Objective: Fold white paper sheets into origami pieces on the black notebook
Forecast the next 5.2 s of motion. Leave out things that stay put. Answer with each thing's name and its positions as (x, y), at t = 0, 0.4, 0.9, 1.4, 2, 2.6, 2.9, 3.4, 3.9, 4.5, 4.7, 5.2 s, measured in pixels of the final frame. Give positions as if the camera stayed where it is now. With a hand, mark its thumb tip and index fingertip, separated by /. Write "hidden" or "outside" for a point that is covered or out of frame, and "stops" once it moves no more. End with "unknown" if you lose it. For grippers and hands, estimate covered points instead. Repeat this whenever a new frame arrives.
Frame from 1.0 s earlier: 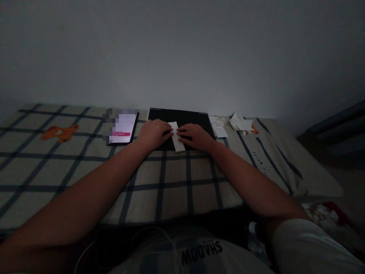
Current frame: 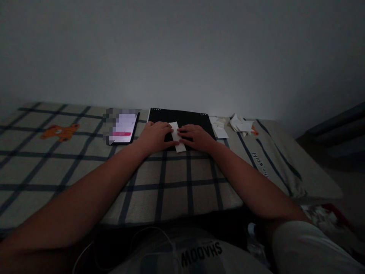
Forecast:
white creased paper sheet: (177, 137) (178, 137) (177, 137) (177, 136) (177, 136) (178, 136) (177, 134) (177, 133) (181, 122) (177, 121) stops
left hand: (179, 143)/(174, 133) (179, 148)/(174, 132) (179, 151)/(175, 131) (179, 152)/(174, 130) (178, 151)/(174, 130) (178, 150)/(173, 132) (175, 140)/(171, 136) (174, 135)/(175, 132) (179, 131)/(179, 126) (180, 126)/(179, 121) (179, 126)/(179, 121) (174, 126)/(175, 120)
right hand: (181, 140)/(176, 136) (181, 141)/(176, 136) (180, 141)/(176, 136) (181, 141)/(177, 139) (181, 141)/(177, 138) (180, 141)/(179, 137) (182, 140)/(181, 136) (184, 136)/(180, 135) (190, 123)/(187, 125) (179, 131)/(179, 127) (180, 130)/(180, 123) (186, 124)/(183, 122)

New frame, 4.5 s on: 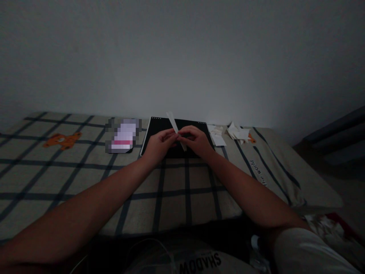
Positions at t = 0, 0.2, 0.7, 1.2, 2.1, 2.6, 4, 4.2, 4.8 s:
white creased paper sheet: (176, 130) (177, 132) (178, 132) (178, 135) (176, 135) (177, 137) (177, 141) (178, 141) (178, 134)
left hand: (179, 135)/(179, 130) (178, 135)/(178, 130) (173, 135)/(175, 129) (172, 133)/(172, 130) (174, 135)/(170, 124) (174, 133)/(171, 134) stops
right hand: (178, 139)/(178, 136) (179, 138)/(179, 132) (185, 133)/(182, 131) (186, 133)/(182, 130) (182, 135)/(181, 134) (185, 133)/(183, 132) (185, 134)/(184, 136) (184, 134)/(184, 135) (189, 127)/(186, 128)

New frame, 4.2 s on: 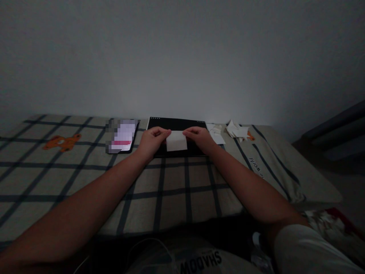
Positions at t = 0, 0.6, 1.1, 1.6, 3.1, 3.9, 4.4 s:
white creased paper sheet: (177, 140) (177, 133) (178, 128) (175, 126) (177, 125) (179, 132) (175, 124)
right hand: (183, 133)/(183, 134) (188, 126)/(185, 128) (185, 132)/(184, 132) (183, 131)/(183, 134) (187, 128)/(189, 131) (189, 127)/(189, 129) (187, 127)/(188, 128)

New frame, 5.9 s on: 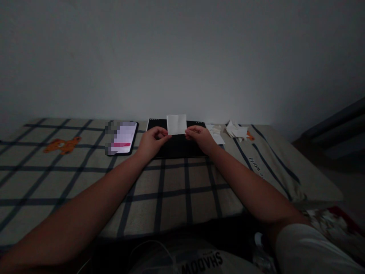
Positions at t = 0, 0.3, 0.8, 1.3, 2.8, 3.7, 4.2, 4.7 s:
white creased paper sheet: (177, 125) (177, 124) (178, 131) (175, 137) (176, 139) (182, 130) (182, 122) (182, 120)
left hand: (171, 136)/(167, 135) (170, 135)/(168, 134) (170, 135)/(170, 135) (170, 136)/(171, 137) (172, 137)/(172, 138) (174, 128)/(174, 127) (174, 129)/(173, 125) (174, 129)/(172, 123)
right hand: (185, 131)/(186, 131) (185, 131)/(188, 127) (184, 131)/(186, 130) (182, 135)/(181, 136) (181, 138)/(180, 139) (191, 129)/(189, 129) (191, 130)/(190, 130) (189, 131)/(188, 125)

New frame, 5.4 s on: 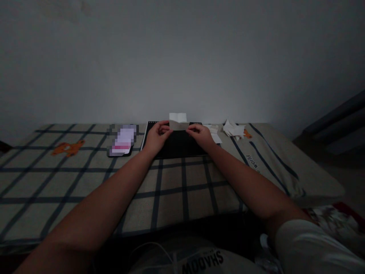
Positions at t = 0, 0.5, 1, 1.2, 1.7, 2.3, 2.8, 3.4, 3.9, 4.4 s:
white creased paper sheet: (178, 122) (179, 123) (177, 128) (177, 129) (179, 136) (178, 132) (180, 132) (179, 130) (180, 134) (180, 141)
left hand: (173, 132)/(169, 123) (173, 133)/(168, 122) (176, 135)/(174, 132) (179, 137)/(177, 131) (175, 133)/(173, 131) (174, 133)/(171, 130) (174, 135)/(172, 131) (174, 133)/(172, 129) (178, 134)/(177, 130) (179, 135)/(178, 135)
right hand: (186, 131)/(187, 130) (185, 131)/(185, 132) (183, 132)/(185, 138) (184, 131)/(185, 132) (185, 130)/(185, 131) (184, 133)/(185, 134) (187, 130)/(188, 134) (186, 130)/(186, 130) (188, 130)/(187, 132) (184, 132)/(183, 129)

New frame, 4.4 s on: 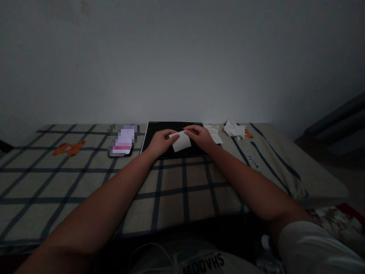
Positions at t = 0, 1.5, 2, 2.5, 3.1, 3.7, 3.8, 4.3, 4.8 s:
white creased paper sheet: (181, 141) (174, 135) (180, 131) (172, 131) (175, 127) (181, 131) (181, 130) (180, 131) (180, 127)
left hand: (180, 135)/(179, 136) (171, 130)/(172, 130) (177, 134)/(178, 130) (164, 127)/(163, 120) (175, 131)/(172, 122) (179, 132)/(182, 132) (177, 131)/(179, 130) (172, 129)/(171, 127) (167, 128)/(168, 128)
right hand: (185, 133)/(183, 130) (183, 139)/(180, 139) (194, 124)/(193, 126) (184, 138)/(179, 136) (181, 140)/(180, 132) (185, 132)/(185, 128) (189, 130)/(186, 129) (188, 130)/(186, 130) (193, 127)/(191, 127)

